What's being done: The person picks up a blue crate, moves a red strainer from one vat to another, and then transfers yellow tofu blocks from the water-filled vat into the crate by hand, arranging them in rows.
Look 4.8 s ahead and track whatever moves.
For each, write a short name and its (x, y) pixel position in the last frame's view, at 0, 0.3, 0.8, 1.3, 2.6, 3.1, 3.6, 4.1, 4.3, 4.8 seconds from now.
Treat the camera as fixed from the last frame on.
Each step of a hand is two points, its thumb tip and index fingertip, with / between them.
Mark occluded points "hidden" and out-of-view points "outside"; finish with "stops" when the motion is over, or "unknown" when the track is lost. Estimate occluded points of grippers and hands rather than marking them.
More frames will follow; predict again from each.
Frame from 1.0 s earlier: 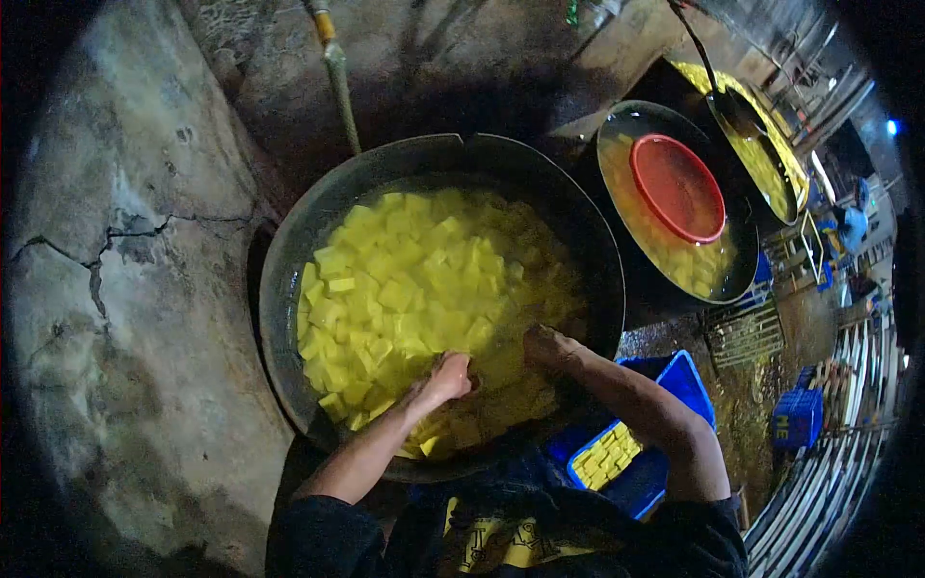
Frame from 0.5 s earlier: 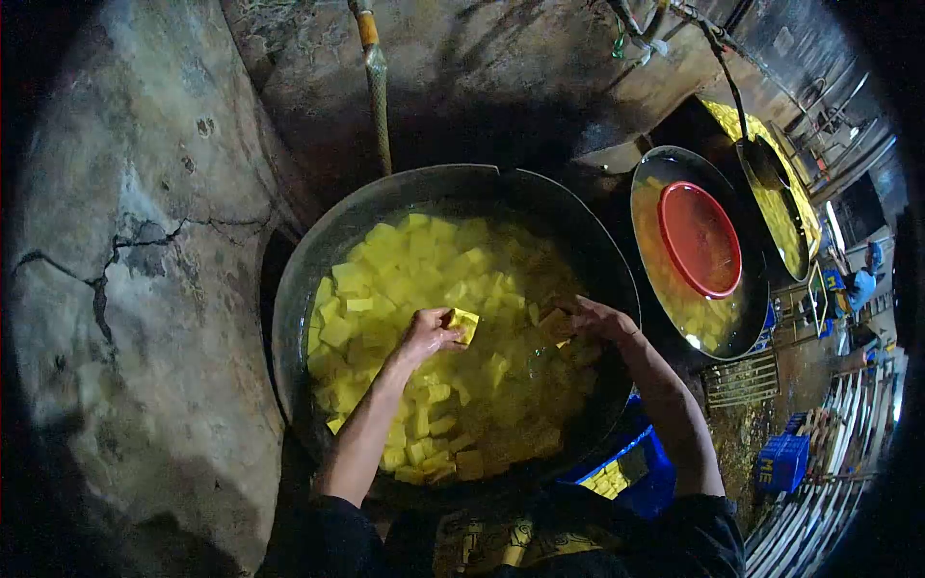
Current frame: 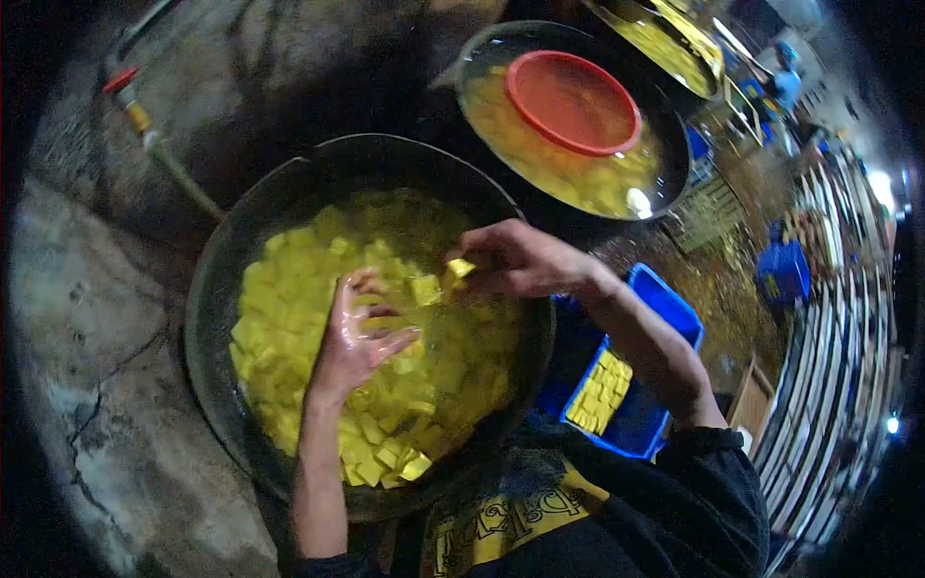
stack of yellow tofu blocks: hidden hidden hidden (352, 292) (295, 328) (247, 355) (266, 365) (281, 365) (313, 347) (501, 308)
yellow tofu block: (461, 270) (611, 317) hidden hidden hidden hidden hidden hidden hidden hidden
left hand: (415, 333)/(382, 279) (390, 393)/(378, 370) (366, 394)/(355, 370) (360, 300)/(352, 294) (267, 336)/(276, 305) (225, 366)/(224, 339) (243, 372)/(241, 350) (256, 367)/(260, 349) (282, 335)/(292, 311) (461, 251)/(492, 231)
right hand: (468, 294)/(455, 272) (612, 327)/(602, 307) (422, 304)/(397, 291) (343, 252)/(354, 244) (348, 312)/(332, 289) (336, 330)/(340, 314) (334, 349)/(320, 326) (333, 361)/(326, 346) (326, 367)/(315, 335) (514, 329)/(497, 225)

